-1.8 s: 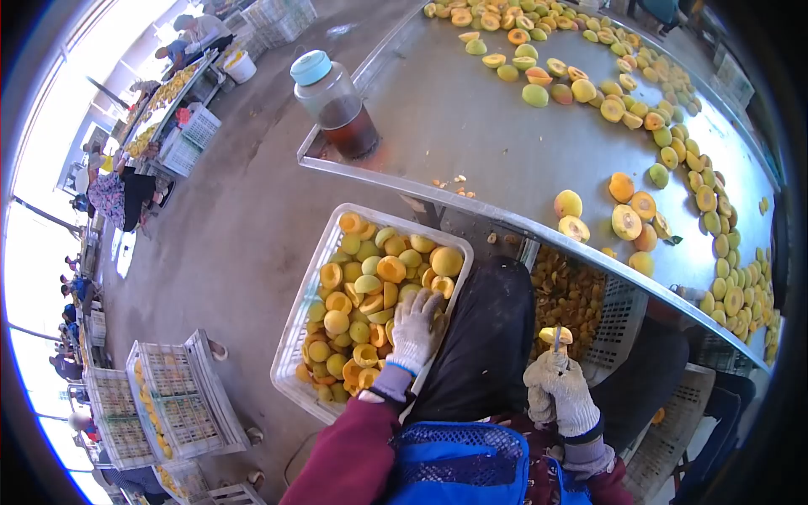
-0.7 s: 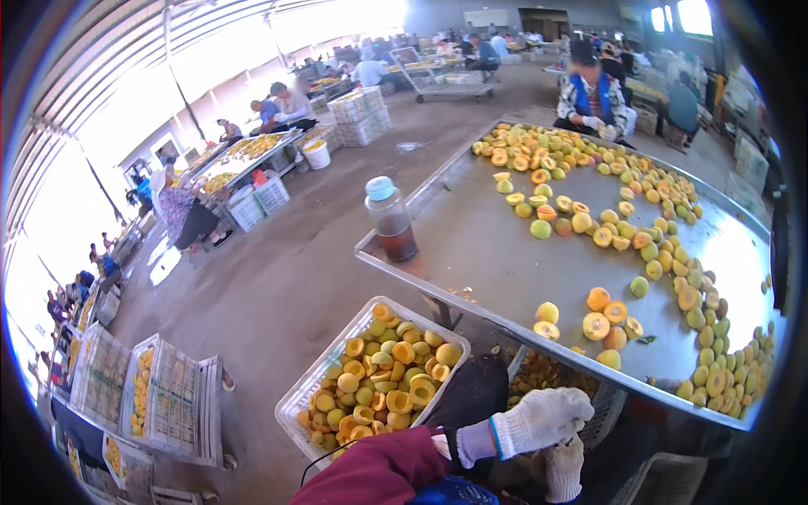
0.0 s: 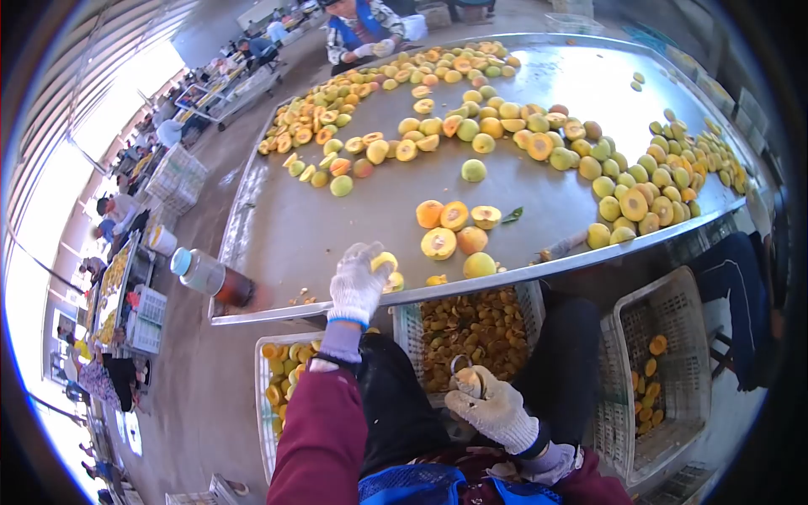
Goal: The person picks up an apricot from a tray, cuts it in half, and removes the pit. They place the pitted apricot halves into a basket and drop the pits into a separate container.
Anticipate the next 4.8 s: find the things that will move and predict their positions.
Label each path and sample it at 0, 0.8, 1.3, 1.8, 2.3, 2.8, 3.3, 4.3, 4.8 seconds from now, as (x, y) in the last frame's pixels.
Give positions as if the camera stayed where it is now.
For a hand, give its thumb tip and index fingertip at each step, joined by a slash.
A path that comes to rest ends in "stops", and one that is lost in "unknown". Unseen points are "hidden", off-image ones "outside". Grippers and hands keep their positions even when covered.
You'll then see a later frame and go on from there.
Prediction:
curved pitting knife: (460, 371) (473, 365) (478, 372) (484, 380) (490, 388) (494, 392) (489, 379) (477, 356) (470, 368)
yellow-orange apricot half: (384, 264) (448, 348) (475, 359) hidden hidden hidden (482, 371) hidden hidden
pale yellow apricot half: (393, 283) (393, 283) (393, 283) (393, 283) (393, 283) (393, 283) (393, 283) (393, 279) (429, 318)
left hand: (390, 265)/(374, 245) (442, 311)/(469, 313) (467, 341)/(484, 320) (513, 350)/(510, 342) (513, 344)/(512, 345) (516, 357)/(523, 354) (482, 326)/(510, 342) (398, 283)/(380, 277) (425, 320)/(417, 291)
right hand: (450, 397)/(461, 380) (461, 391)/(472, 377) (467, 394)/(474, 383) (480, 417)/(479, 426) (471, 416)/(475, 424) (495, 416)/(484, 418) (489, 420)/(479, 425) (470, 385)/(474, 399) (459, 392)/(456, 393)

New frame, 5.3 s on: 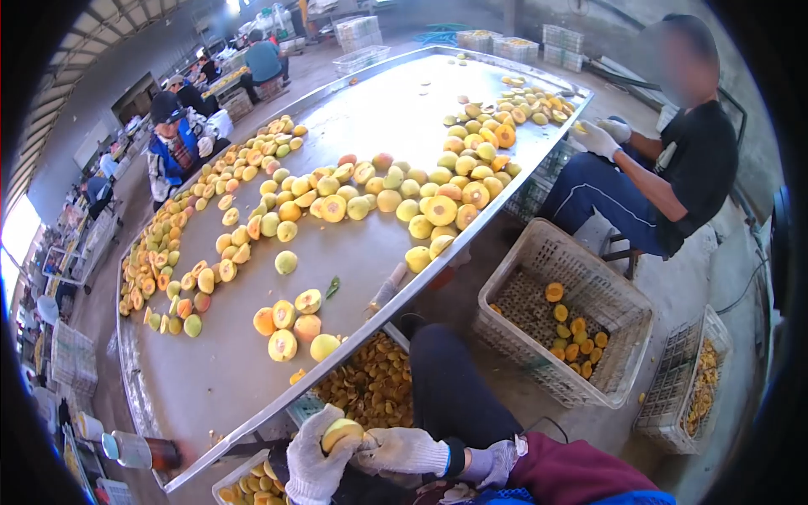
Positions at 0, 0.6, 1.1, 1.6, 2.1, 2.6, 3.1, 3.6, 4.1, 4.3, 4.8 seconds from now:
curved pitting knife: (367, 442) (368, 440) (371, 439) (365, 435) hidden hidden hidden (379, 428) (375, 440) (370, 443) (370, 447)
pale yellow apricot half: (341, 437) (315, 426) (342, 456) (357, 462) (357, 468) (342, 456) (329, 444) (318, 432) (351, 427) (345, 436) (354, 437)
left hand: (359, 437)/(331, 415) (295, 417)/(304, 401) (368, 458)/(356, 439) (370, 462)/(362, 436) (366, 477)/(362, 447) (353, 461)/(347, 422) (329, 450)/(338, 416) (304, 426)/(301, 402) (323, 426)/(335, 401) (316, 425)/(335, 405) (323, 431)/(346, 414)
right hand: (359, 461)/(365, 461) (361, 458)/(370, 446) (361, 453)/(372, 448) (363, 448)/(366, 442) (357, 452)/(357, 447) (372, 463)/(373, 458) (371, 461)/(379, 454) (374, 451)/(371, 440) (368, 463)/(376, 447) (366, 466)/(374, 449) (368, 472)/(380, 468)

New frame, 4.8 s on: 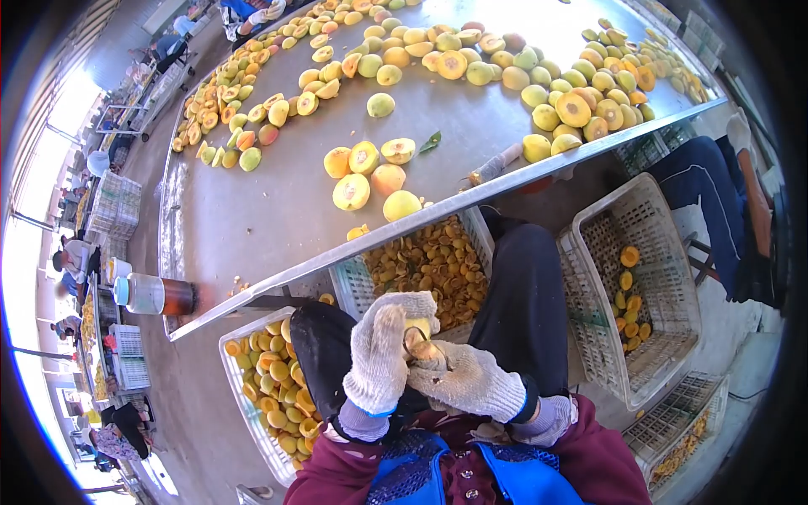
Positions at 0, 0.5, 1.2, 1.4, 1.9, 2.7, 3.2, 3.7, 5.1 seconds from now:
curved pitting knife: (419, 345) (432, 351) (445, 347) (444, 347) (435, 348) (422, 311) (429, 312) (412, 331) (413, 346)
pale yellow apricot half: (415, 331) hidden hidden hidden (435, 332) hidden hidden hidden hidden
yellow-green apricot half: (399, 150) (399, 150) (399, 150) (399, 150) (399, 150) (399, 150) (387, 168) (320, 273) (405, 329)
left hand: (380, 311)/(410, 295) (413, 322)/(415, 299) (446, 301)/(447, 282) (443, 301)/(449, 293) (406, 298)/(441, 301) (350, 239)/(338, 206) (393, 183)/(389, 155) (294, 268)/(325, 227) (376, 319)/(415, 288)
right hand: (407, 377)/(418, 373) (417, 382)/(419, 387) (426, 375)/(433, 390) (428, 376)/(434, 390) (437, 387)/(423, 389) (418, 350)/(429, 368) (415, 350)/(432, 366) (406, 355)/(409, 353) (404, 375)/(416, 362)

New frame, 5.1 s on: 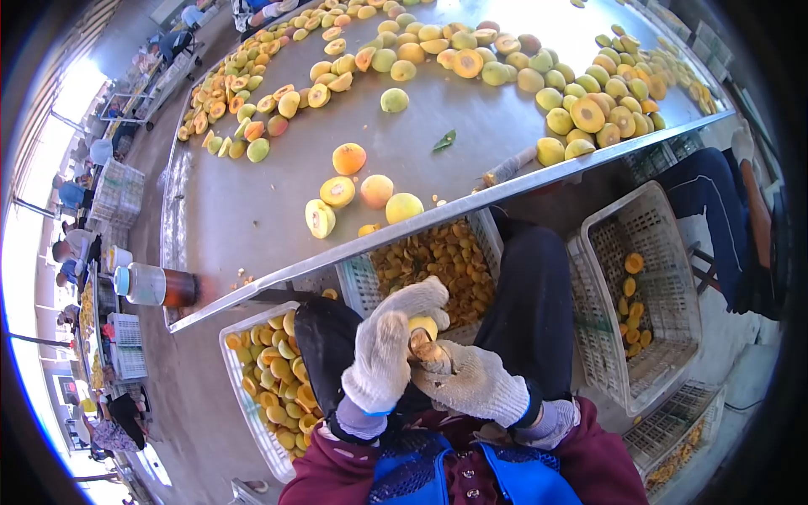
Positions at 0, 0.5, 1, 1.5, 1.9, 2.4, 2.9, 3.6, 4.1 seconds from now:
curved pitting knife: (424, 346) (439, 356) (446, 355) (436, 329) (414, 318) (412, 325) (425, 328) (425, 328) (436, 345)
yellow-green apricot half: (422, 330) (435, 334) (450, 339) (379, 320) hidden hidden hidden hidden hidden
large yellow apricot half: (319, 218) (319, 218) (319, 218) (319, 218) (319, 218) (307, 212) (364, 288) (410, 310) (434, 316)
left hand: (394, 319)/(431, 288) (428, 325)/(429, 297) (441, 330)/(463, 314) (350, 283)/(389, 286) (306, 248)/(284, 224) (294, 207)/(305, 188) (376, 289)/(356, 255) (374, 295)/(404, 269) (417, 318)/(426, 288)
right hand: (415, 376)/(426, 362) (419, 387)/(424, 392) (447, 402)/(434, 404) (438, 380)/(435, 387) (410, 354)/(420, 360) (410, 354)/(417, 358) (413, 348)/(432, 337) (413, 358)/(424, 346) (419, 383)/(425, 387)

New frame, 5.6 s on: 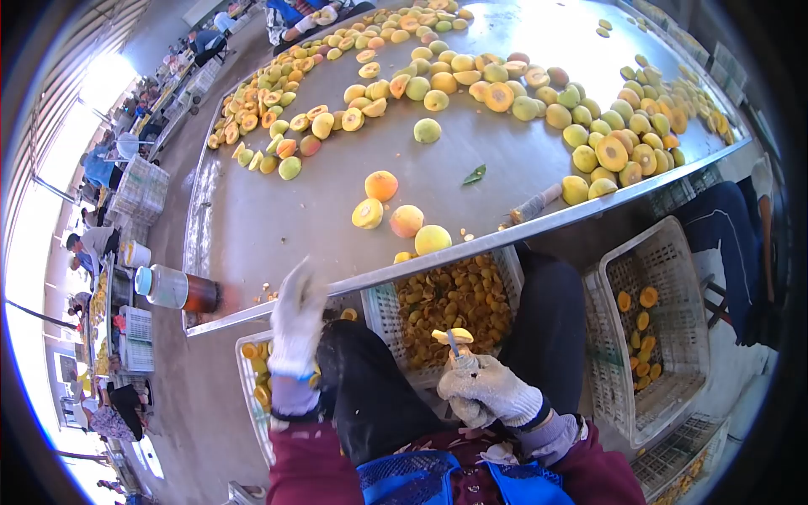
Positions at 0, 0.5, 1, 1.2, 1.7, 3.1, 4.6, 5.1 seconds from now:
curved pitting knife: (454, 346) (448, 347) (449, 352) (442, 361) (448, 364) (475, 372) (482, 359) (452, 347)
golden apricot half: (367, 213) (369, 212) (396, 319) (418, 336) (450, 348) (458, 347) (439, 336) hidden
left hand: (320, 288)/(307, 264) (371, 213)/(360, 200) (402, 315)/(401, 292) (401, 319)/(417, 296) (432, 345)/(445, 317) (471, 334)/(469, 311) (417, 300)/(446, 303) (390, 269)/(390, 243)
right hand: (443, 385)/(448, 395) (442, 378)/(451, 384) (440, 378)/(443, 370) (435, 387)/(438, 376) (437, 396)/(444, 395) (458, 407)/(456, 411) (484, 413)/(472, 411) (443, 386)/(454, 394)

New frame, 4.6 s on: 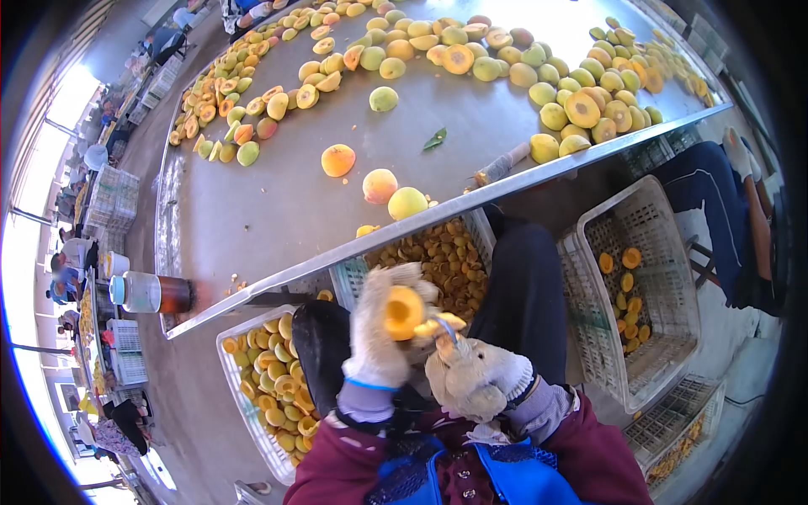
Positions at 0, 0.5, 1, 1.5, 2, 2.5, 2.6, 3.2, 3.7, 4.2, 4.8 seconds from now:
curved pitting knife: (451, 335) (420, 323) (423, 326) (418, 329) (423, 330) (428, 333) (427, 333) (445, 355) (441, 354) (436, 335) (431, 322)
pink-blushed apricot half: (380, 187) (380, 187) (355, 218) (391, 301) (408, 322) (408, 322) (412, 323) (430, 331) (447, 339) (310, 349) hidden
greenish-yellow apricot half: (408, 205) (408, 205) (408, 205) (408, 205) (408, 205) (408, 205) (408, 205) (408, 205) (408, 205) (408, 205) (419, 190)
left hand: (375, 276)/(409, 275) (347, 244)/(344, 217) (353, 218)/(366, 190) (365, 274)/(397, 262) (381, 302)/(407, 282) (380, 294)/(409, 283) (385, 296)/(413, 283) (433, 300)/(436, 285) (428, 310)/(459, 306) (291, 328)/(309, 319) (424, 202)/(426, 176)
right hand: (457, 394)/(445, 392) (413, 365)/(427, 373) (414, 355)/(422, 355) (412, 358)/(418, 345) (413, 360)/(427, 341) (418, 363)/(428, 349) (419, 362)/(430, 345) (422, 390)/(424, 391) (452, 401)/(433, 395) (439, 389)/(435, 387) (420, 359)/(431, 367)

